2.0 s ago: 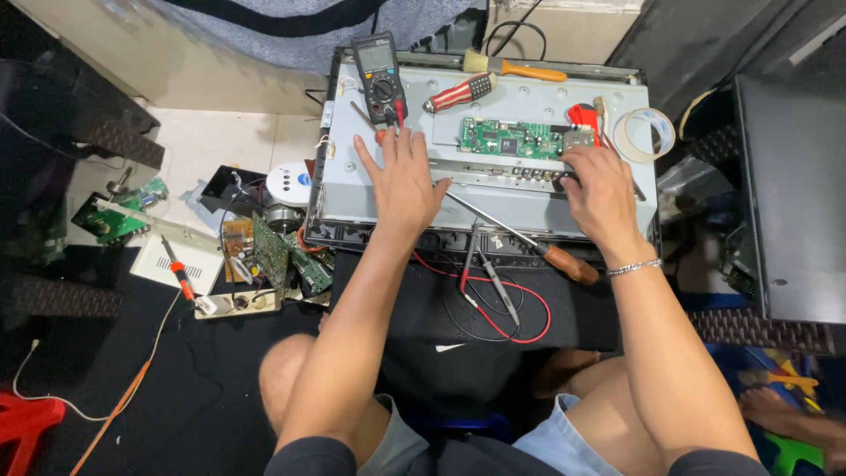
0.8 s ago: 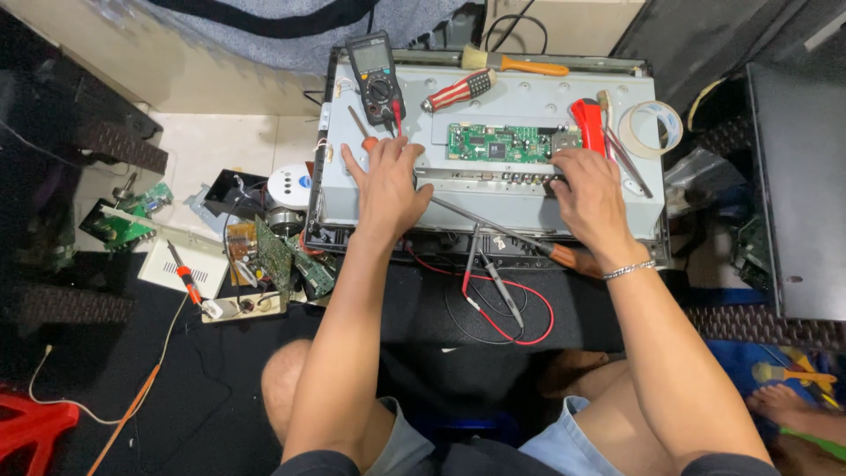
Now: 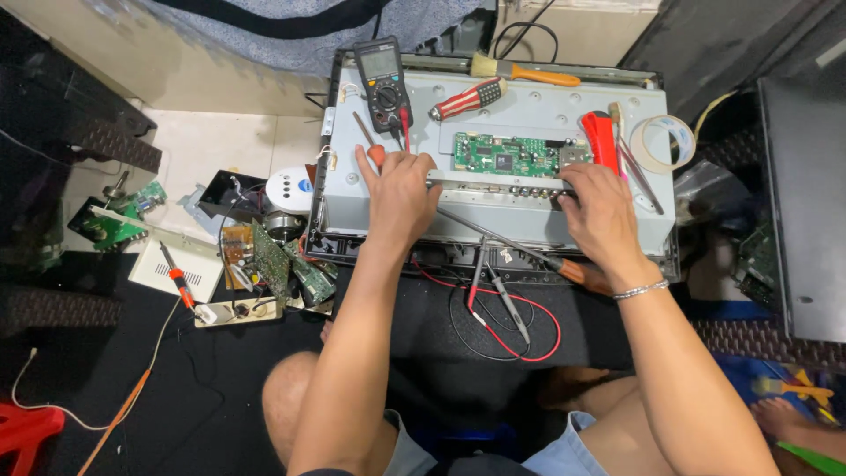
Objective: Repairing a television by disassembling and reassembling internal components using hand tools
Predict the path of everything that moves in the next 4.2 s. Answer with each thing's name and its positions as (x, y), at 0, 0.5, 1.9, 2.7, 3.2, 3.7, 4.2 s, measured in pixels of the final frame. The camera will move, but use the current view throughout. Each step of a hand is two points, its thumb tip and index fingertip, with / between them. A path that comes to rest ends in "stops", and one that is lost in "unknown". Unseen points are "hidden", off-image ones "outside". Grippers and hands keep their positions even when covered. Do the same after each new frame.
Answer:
green circuit board with metal bracket: (514, 163) (514, 169) (519, 172) stops
left hand: (436, 192)/(430, 174) (437, 196)/(434, 183) (463, 199)/(461, 171) stops
right hand: (560, 198)/(559, 178) (562, 206)/(561, 186) (564, 208)/(563, 188) (611, 213)/(607, 176) (601, 213)/(605, 186) (603, 212)/(600, 196) (620, 209)/(600, 187)

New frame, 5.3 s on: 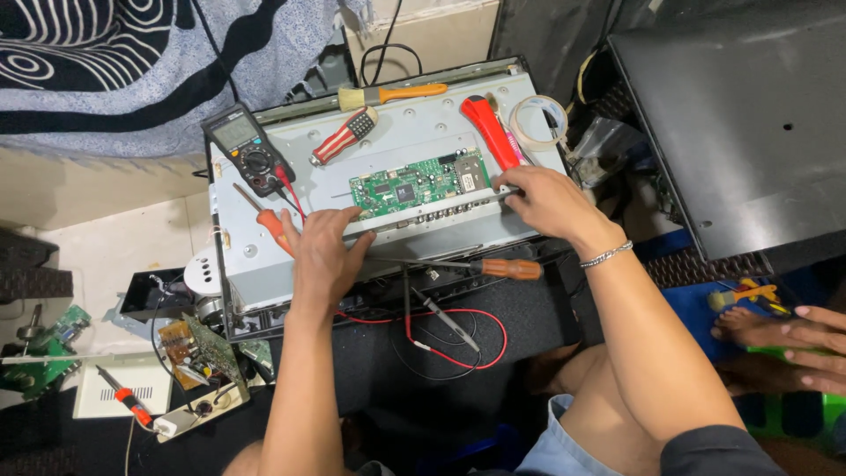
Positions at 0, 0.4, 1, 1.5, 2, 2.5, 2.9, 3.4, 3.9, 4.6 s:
long screwdriver with wooden handle: (460, 264) (460, 264) (451, 264) (495, 236) (523, 226) (547, 233) (523, 230) (524, 224) (531, 228) (519, 196)
left hand: (371, 240)/(358, 213) (371, 241)/(358, 214) (332, 227)/(325, 218) (294, 256)/(281, 264) (393, 267)/(395, 268) (392, 265)/(385, 265) (387, 275)/(376, 266) (386, 266)/(376, 253) (389, 252)/(384, 254) (311, 195)/(311, 185)
right hand: (511, 200)/(498, 188) (506, 196)/(496, 188) (449, 269)/(447, 253) (473, 249)/(468, 236) (499, 233)/(500, 228) (504, 244)/(521, 241) (480, 243)/(505, 243) (484, 235)/(495, 232) (486, 239)/(495, 235) (509, 196)/(488, 140)

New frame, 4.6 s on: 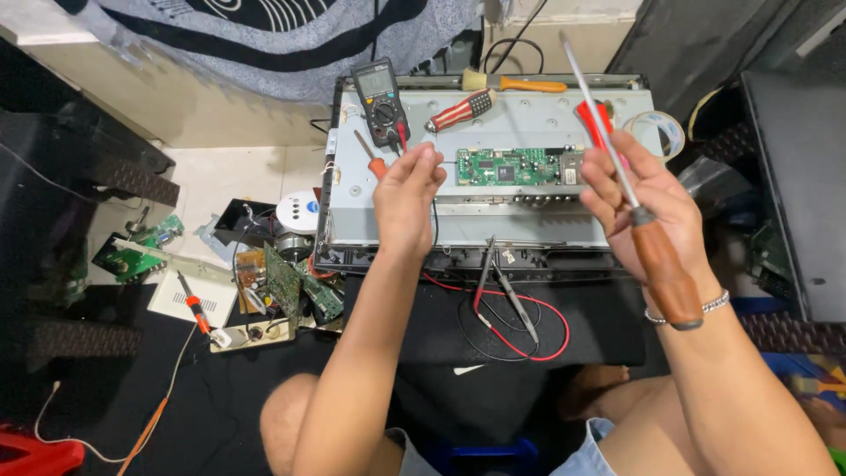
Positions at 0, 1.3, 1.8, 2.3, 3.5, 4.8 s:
long screwdriver with wooden handle: (629, 198) (640, 229) (668, 213) (728, 184) (723, 182) (733, 182)
left hand: (430, 155)/(429, 148) (451, 138)/(467, 137) (467, 137)/(481, 136) (515, 214)/(519, 192) (502, 223)/(509, 186) (498, 216)/(511, 191)
right hand: (623, 192)/(615, 137) (590, 198)/(569, 191) (620, 186)/(599, 177) (689, 152)/(669, 153) (682, 152)/(667, 154) (694, 152)/(676, 152)

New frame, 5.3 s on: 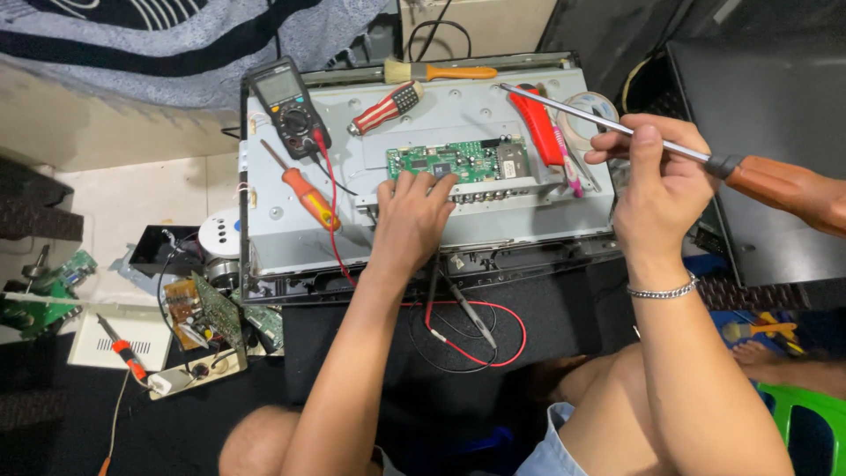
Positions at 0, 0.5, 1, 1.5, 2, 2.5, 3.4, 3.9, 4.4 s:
long screwdriver with wooden handle: (690, 155) (702, 155) (708, 150) (683, 128) (665, 125) (634, 97) (587, 51) (588, 55) (593, 57)
right hand: (649, 124)/(632, 124) (659, 129)/(642, 126) (660, 122)/(643, 126) (637, 116)/(620, 132) (621, 116)/(606, 132) (591, 105)/(583, 142) (555, 74)/(568, 90) (548, 70)/(571, 98) (553, 64)/(559, 66)

